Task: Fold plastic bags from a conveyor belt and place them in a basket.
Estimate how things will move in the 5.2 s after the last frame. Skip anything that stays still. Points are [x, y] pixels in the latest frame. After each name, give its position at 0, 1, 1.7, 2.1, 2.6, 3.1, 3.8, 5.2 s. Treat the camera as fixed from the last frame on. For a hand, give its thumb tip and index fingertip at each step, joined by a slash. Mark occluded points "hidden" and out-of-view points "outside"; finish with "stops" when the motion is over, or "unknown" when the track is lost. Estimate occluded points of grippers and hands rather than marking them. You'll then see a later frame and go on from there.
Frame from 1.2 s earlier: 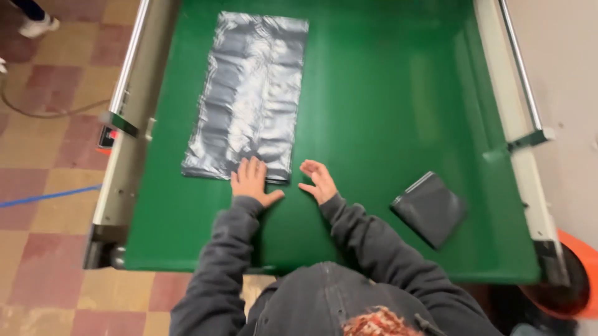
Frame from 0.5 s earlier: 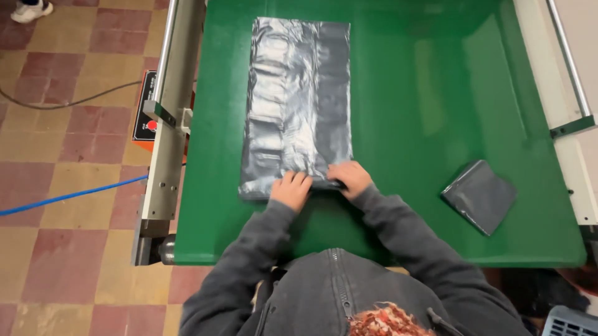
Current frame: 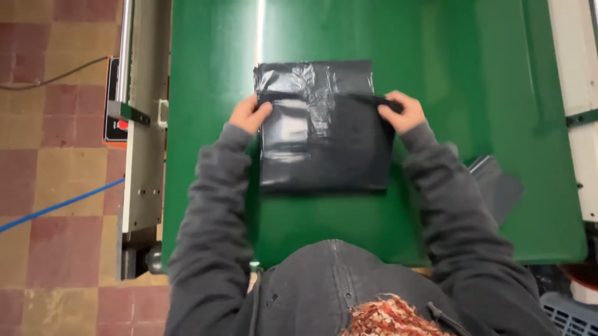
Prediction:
black plastic bag: [320, 129] [309, 149] [344, 175] [354, 165] [473, 189] [496, 187] outside hidden
left hand: [271, 110]/[273, 104] [240, 127]/[262, 126] [323, 187]/[326, 192] [342, 156]/[323, 143] [468, 181]/[464, 165] [484, 173]/[471, 154] [595, 291]/outside [368, 231]/[352, 237]
right hand: [379, 110]/[383, 105] [353, 161]/[347, 156] [334, 216]/[327, 203] [360, 179]/[358, 179] [484, 199]/[501, 191] [514, 195]/[539, 180] outside [495, 177]/[519, 174]

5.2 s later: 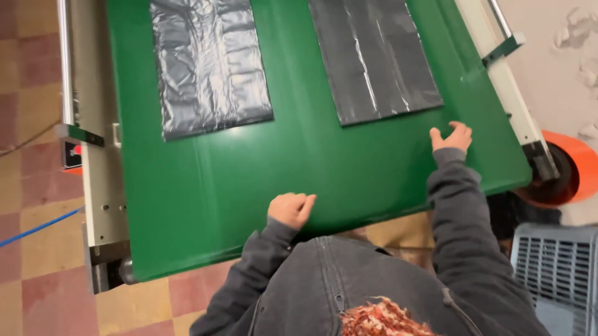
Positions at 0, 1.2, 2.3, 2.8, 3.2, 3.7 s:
black plastic bag: [376, 56] [382, 111] [364, 124] [376, 127] stops
left hand: [314, 197]/[302, 207] [358, 147]/[354, 141] [298, 102]/[331, 103] [350, 149]/[349, 130] [375, 153]/[369, 154] [366, 114]/[350, 113]
right hand: [432, 130]/[451, 122] [470, 146]/[459, 133] [418, 97]/[415, 91] [419, 139]/[412, 127] [374, 165]/[367, 152] [401, 130]/[397, 129]

